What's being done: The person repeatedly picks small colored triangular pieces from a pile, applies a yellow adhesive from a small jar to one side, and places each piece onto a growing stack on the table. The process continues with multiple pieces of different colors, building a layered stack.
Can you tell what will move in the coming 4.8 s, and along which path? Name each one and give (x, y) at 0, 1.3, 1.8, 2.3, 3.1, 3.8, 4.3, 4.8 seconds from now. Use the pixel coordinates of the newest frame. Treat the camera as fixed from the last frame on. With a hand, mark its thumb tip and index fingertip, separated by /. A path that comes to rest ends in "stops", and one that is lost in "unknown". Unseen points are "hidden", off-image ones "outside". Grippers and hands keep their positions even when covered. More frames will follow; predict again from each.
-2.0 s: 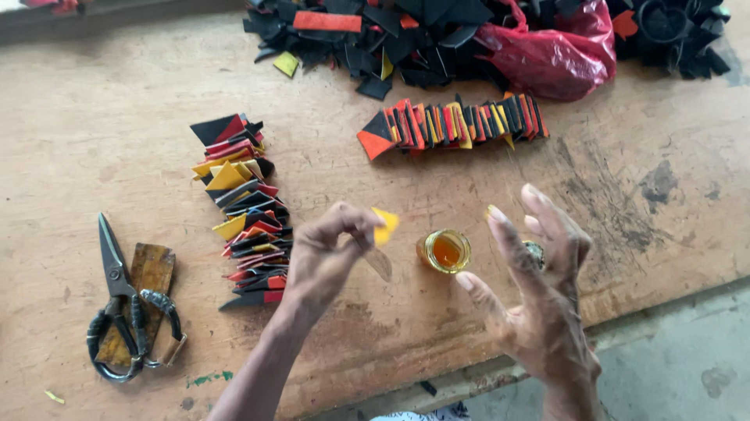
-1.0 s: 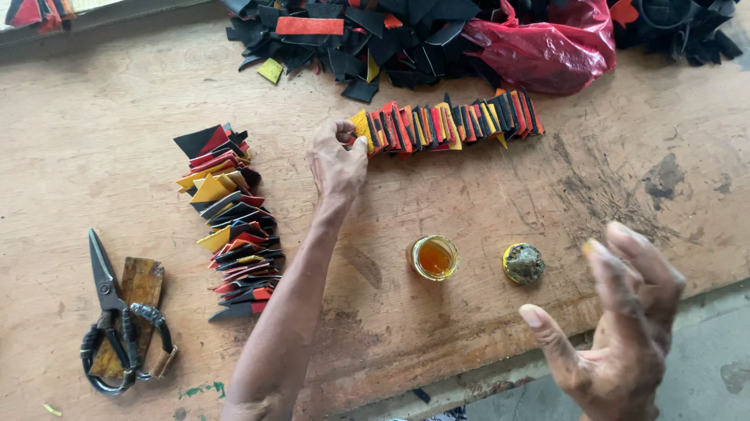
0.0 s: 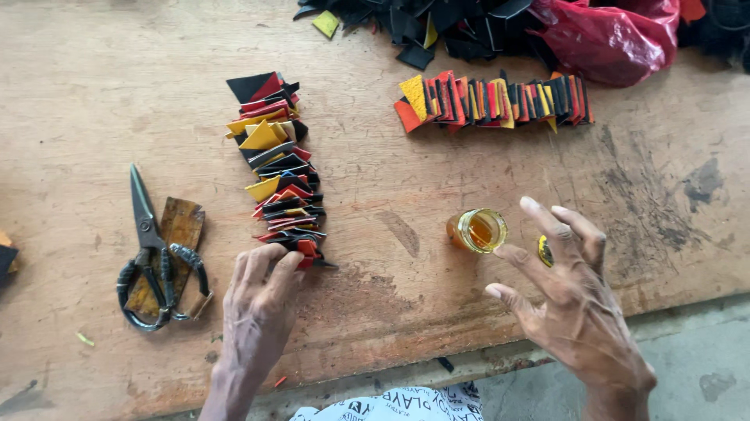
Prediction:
red and black four-sided piece: hidden (383, 264) (383, 250) (409, 204) (410, 94) stops
long black pointed piece: (285, 259) (285, 259) (285, 259) (285, 259) (285, 259) (285, 259) (293, 266) (291, 286)
orange and black square piece: hidden hidden hidden hidden hidden (305, 251) (300, 260) (304, 284)
left hand: (298, 277)/(298, 254) (372, 271)/(375, 238) (374, 255)/(377, 225) (404, 222)/(406, 215) (410, 100)/(403, 88) (287, 266)/(281, 246) (281, 268)/(281, 256) (296, 297)/(298, 276)
right hand: (491, 299)/(501, 261) (394, 333)/(399, 265) (392, 333)/(379, 299) (472, 259)/(524, 206) (510, 266)/(564, 209) (412, 309)/(435, 246) (396, 295)/(413, 230) (413, 303)/(434, 231)

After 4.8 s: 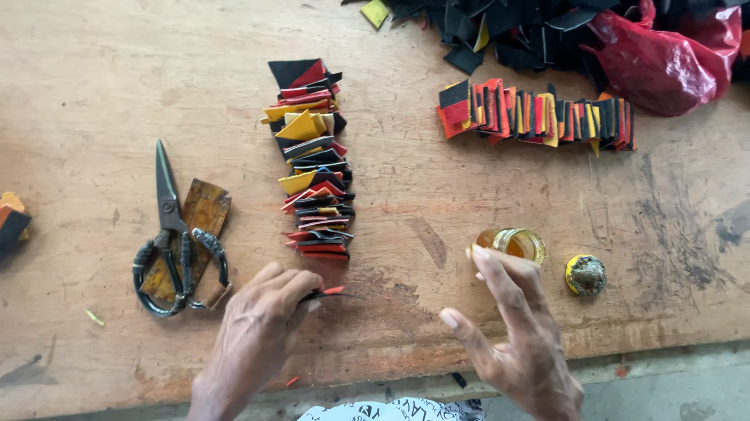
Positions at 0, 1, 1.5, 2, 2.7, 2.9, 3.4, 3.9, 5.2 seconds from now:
long black pointed piece: (325, 295) (440, 259) (463, 282) (465, 289) (454, 246) (444, 249) (458, 267) (451, 184) (458, 99)
orange and black square piece: (333, 290) (444, 249) (465, 266) (465, 266) (465, 266) (465, 266) (465, 266) (465, 266) (442, 258)
left hand: (317, 300)/(321, 278) (420, 259)/(416, 249) (434, 284)/(446, 246) (437, 291)/(452, 251) (433, 256)/(442, 215) (428, 252)/(438, 211) (437, 270)/(450, 236) (433, 183)/(447, 175) (405, 249)/(407, 220)
right hand: (446, 320)/(480, 250) (523, 307)/(531, 273) (483, 340)/(527, 264) (457, 336)/(495, 255) (428, 360)/(433, 315) (435, 362)/(431, 328) (460, 305)/(463, 268) (545, 290)/(655, 245) (507, 306)/(513, 252)

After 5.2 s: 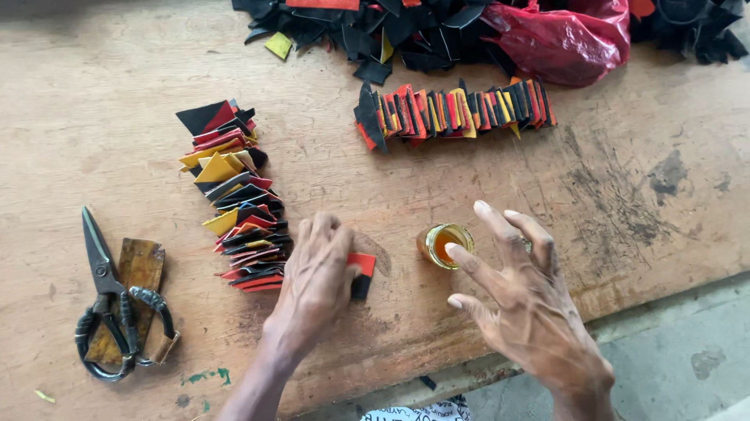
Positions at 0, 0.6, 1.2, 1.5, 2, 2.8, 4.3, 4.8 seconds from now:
orange and black square piece: (360, 275) (357, 275) (370, 272) (372, 290) (372, 284) (351, 157) (355, 128) (355, 128)
left hand: (353, 267)/(349, 238) (354, 287)/(344, 251) (364, 269)/(350, 249) (367, 283)/(373, 256) (366, 279)/(372, 251) (360, 189)/(354, 171) (268, 303)/(263, 283) (262, 306)/(256, 292)
right hand: (453, 307)/(450, 254) (459, 298)/(463, 257) (501, 349)/(548, 301) (401, 360)/(427, 270) (392, 342)/(401, 288) (470, 290)/(534, 226) (354, 405)/(347, 350) (363, 361)/(353, 316)

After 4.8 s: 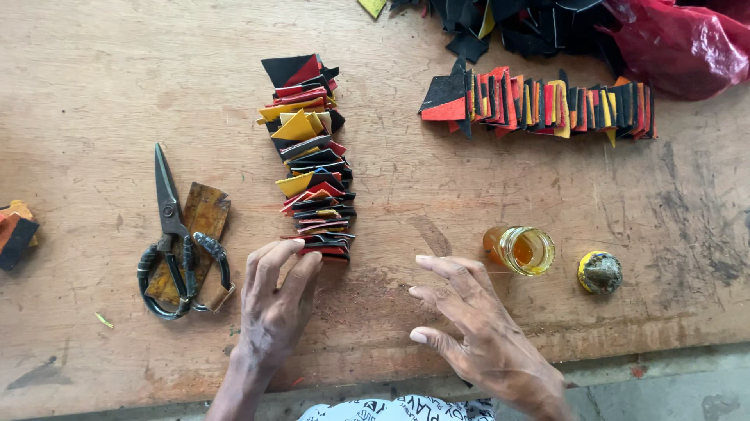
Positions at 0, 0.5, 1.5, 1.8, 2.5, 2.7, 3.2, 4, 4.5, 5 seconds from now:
narrow orange strip: hidden hidden hidden (431, 267) (425, 263) (424, 262) (420, 260) (414, 257) (439, 243) (454, 249)
orange and black trapezoid piece: hidden hidden (339, 293) (423, 270) (419, 268) (417, 268) (413, 267) (405, 267) (422, 253) (439, 238)
blue triangular piece: hidden hidden (346, 280) hidden hidden hidden (351, 266) (326, 259) stops
left hand: (316, 268)/(315, 253) (316, 264)/(316, 245) (326, 292)/(330, 264) (414, 275)/(411, 243) (407, 272)/(404, 248) (430, 267)/(428, 265) (325, 284)/(336, 263) (406, 271)/(402, 231) (418, 253)/(420, 224) (427, 251)/(426, 234)
right hand: (415, 340)/(410, 294) (417, 339)/(412, 294) (425, 340)/(420, 295) (520, 318)/(536, 270) (513, 317)/(522, 270) (511, 321)/(522, 272) (503, 316)/(510, 271) (520, 299)/(530, 253) (521, 289)/(528, 246) (534, 311)/(542, 266)

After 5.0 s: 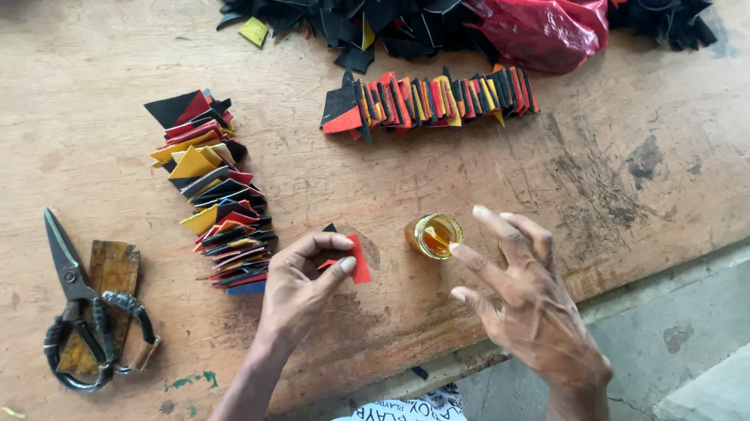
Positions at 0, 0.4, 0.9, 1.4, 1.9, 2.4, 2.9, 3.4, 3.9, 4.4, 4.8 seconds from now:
narrow orange strip: (359, 258) (379, 282) (371, 292) (358, 269) (340, 108) (346, 103) (340, 116) stops
orange and black trapezoid piece: (329, 242) (329, 242) (329, 242) (329, 242) (329, 242) (329, 242) (329, 268) (353, 294) (354, 286) (363, 286) (323, 189)
left hand: (352, 264)/(349, 247) (367, 277)/(373, 248) (362, 278)/(369, 247) (345, 256)/(348, 225) (337, 124)/(333, 108) (343, 119)/(335, 102) (321, 261)/(311, 244) (354, 279)/(355, 250) (353, 276)/(358, 246) (358, 281)/(365, 248) (339, 206)/(335, 201)
right hand: (459, 299)/(457, 256) (419, 348)/(436, 269) (384, 366)/(381, 308) (384, 379)/(367, 346) (432, 326)/(440, 274) (437, 309)/(448, 254) (436, 284)/(443, 255) (384, 360)/(402, 267) (372, 355)/(375, 302) (378, 336)/(379, 310) (448, 285)/(515, 226)

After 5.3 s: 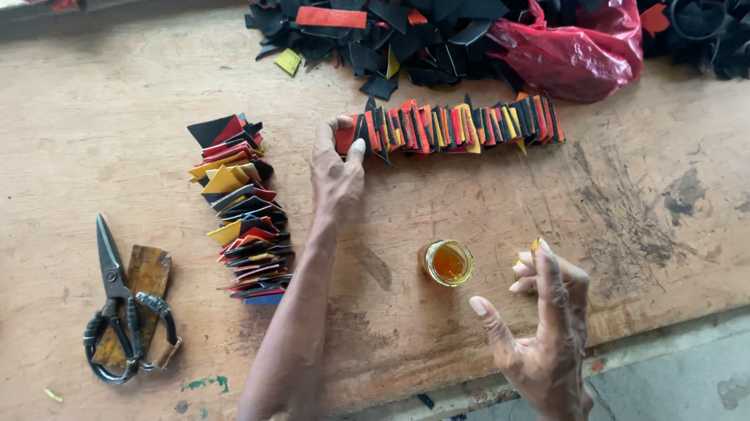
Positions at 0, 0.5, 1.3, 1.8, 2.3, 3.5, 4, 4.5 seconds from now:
blue triangular piece: (262, 299) (262, 299) (262, 299) (258, 304) (259, 315) (269, 319) (336, 314) (357, 309)
black and red patch: hidden hidden hidden hidden (255, 301) (272, 312) (318, 303) hidden
left hand: (358, 141)/(349, 123) (364, 141)/(356, 117) (316, 370)/(345, 363) unknown
right hand: (475, 303)/(542, 243) (467, 300)/(525, 238) (368, 310)/(361, 251) (286, 311)/(301, 258) (293, 302)/(306, 254) (299, 314)/(303, 261) (359, 309)/(359, 245) (457, 315)/(455, 267)

